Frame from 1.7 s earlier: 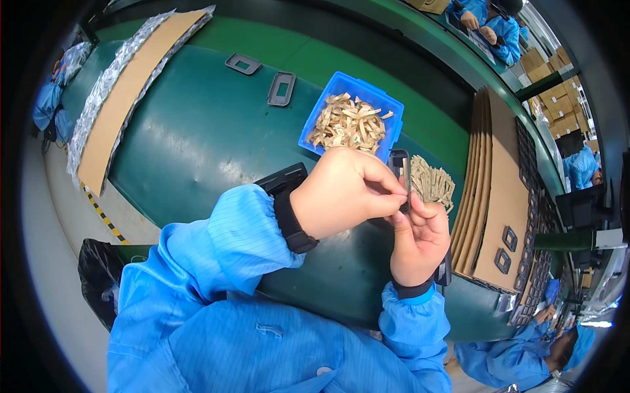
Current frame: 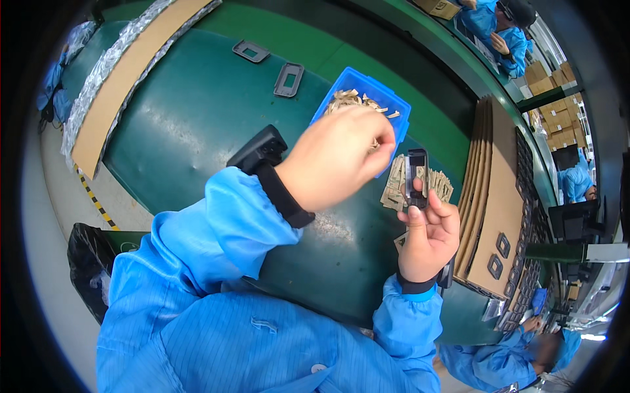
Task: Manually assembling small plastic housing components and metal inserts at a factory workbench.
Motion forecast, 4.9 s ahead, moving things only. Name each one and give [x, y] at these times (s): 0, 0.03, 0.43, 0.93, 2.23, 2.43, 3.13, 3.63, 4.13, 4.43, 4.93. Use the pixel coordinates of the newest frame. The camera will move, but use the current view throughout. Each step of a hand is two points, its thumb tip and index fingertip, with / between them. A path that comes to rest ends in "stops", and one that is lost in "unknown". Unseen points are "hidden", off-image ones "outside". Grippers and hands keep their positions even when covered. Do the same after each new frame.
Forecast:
black plastic housing frame: [417, 179] [418, 179] [414, 176] [410, 177] [409, 176] [401, 192] [412, 212] [402, 214] [395, 209] [387, 214] [407, 196]
left hand: [388, 154]/[385, 146] [388, 156]/[386, 148] [401, 197]/[403, 190] [399, 192]/[398, 186] [346, 110]/[347, 104] [349, 116]/[357, 106] [394, 212]/[414, 195] [396, 206]/[417, 194] [389, 198]/[395, 190] [394, 206]/[384, 201] [400, 192]/[388, 187]
right hand: [411, 209]/[425, 193] [411, 209]/[426, 193] [398, 211]/[413, 194] [397, 211]/[413, 195] [399, 205]/[415, 187] [417, 200]/[419, 182] [412, 211]/[413, 200] [416, 209]/[414, 199] [427, 200]/[412, 197] [411, 202]/[402, 201] [397, 204]/[403, 182]

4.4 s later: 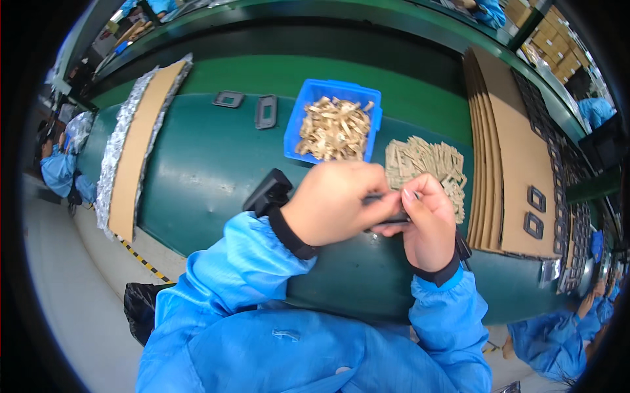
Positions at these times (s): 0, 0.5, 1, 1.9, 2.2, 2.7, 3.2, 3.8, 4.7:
black plastic housing frame: [388, 208] [403, 184] [391, 193] [376, 179] [375, 173] [385, 169] [381, 174] [382, 179] [390, 173]
left hand: [393, 198]/[381, 197] [391, 183]/[377, 181] [391, 178]/[391, 169] [369, 173]/[368, 160] [362, 176]/[370, 165] [359, 180]/[367, 173] [361, 182]/[367, 175] [382, 186]/[386, 178] [376, 171]/[368, 157]
right hand: [409, 189]/[402, 191] [397, 195]/[399, 172] [406, 189]/[403, 175] [373, 210]/[382, 171] [370, 203]/[378, 162] [373, 200]/[384, 166] [371, 198]/[384, 162] [379, 197]/[392, 168] [399, 204]/[405, 169]

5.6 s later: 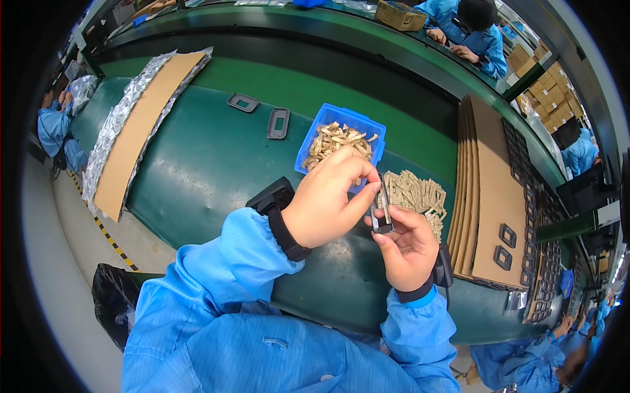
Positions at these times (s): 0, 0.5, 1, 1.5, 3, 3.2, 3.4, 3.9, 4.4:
black plastic housing frame: [380, 204] [387, 200] [396, 209] [399, 222] [384, 225] [380, 227] [372, 231] [432, 281] [494, 261]
left hand: [372, 187]/[371, 181] [373, 191]/[372, 184] [340, 144]/[352, 135] [385, 224]/[396, 207] [377, 215]/[371, 211] [379, 216]/[362, 216] [374, 216]/[354, 216] [407, 290]/[440, 273] [480, 264]/[487, 256]
right hand: [374, 236]/[389, 209] [379, 234]/[397, 203] [411, 211]/[409, 198] [402, 222]/[403, 213] [417, 212]/[398, 211] [411, 213]/[391, 213] [397, 212]/[380, 211] [454, 275]/[443, 266] [497, 280]/[505, 272]

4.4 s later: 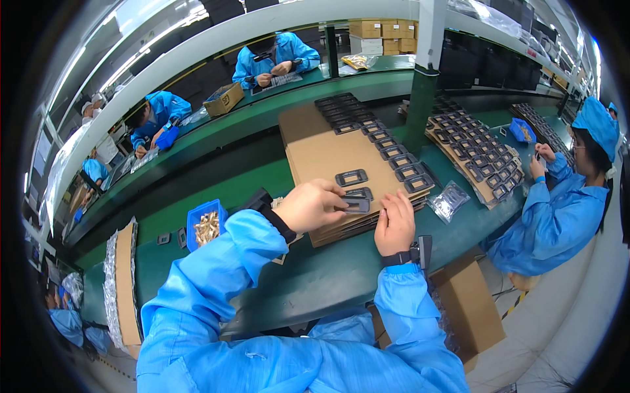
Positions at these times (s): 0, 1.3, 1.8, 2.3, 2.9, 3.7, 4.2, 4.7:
black plastic housing frame: [352, 204] [362, 206] [355, 179] [352, 159] [358, 167] [360, 157] [363, 159] [368, 163]
black plastic housing frame: [358, 194] [358, 194] [362, 165] [356, 148] [355, 154] [359, 146] [362, 150] [363, 153]
black plastic housing frame: [351, 178] [351, 178] [344, 156] [342, 139] stops
left hand: [339, 217]/[342, 207] [353, 217]/[349, 212] [352, 190]/[343, 183] [354, 168]/[345, 154] [359, 173]/[347, 152] [360, 163]/[348, 142] [365, 170]/[354, 151] [361, 173]/[362, 152]

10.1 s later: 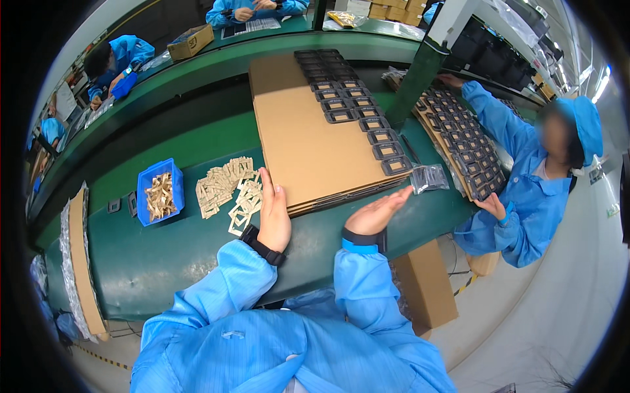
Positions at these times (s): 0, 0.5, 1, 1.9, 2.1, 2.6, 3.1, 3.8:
right hand: [406, 199]/[412, 185] [395, 178]/[412, 178] [408, 180]/[423, 176] [437, 169]/[418, 152] [436, 168]/[417, 151] [434, 168]/[414, 153] [433, 168]/[414, 152] [428, 164]/[413, 154]

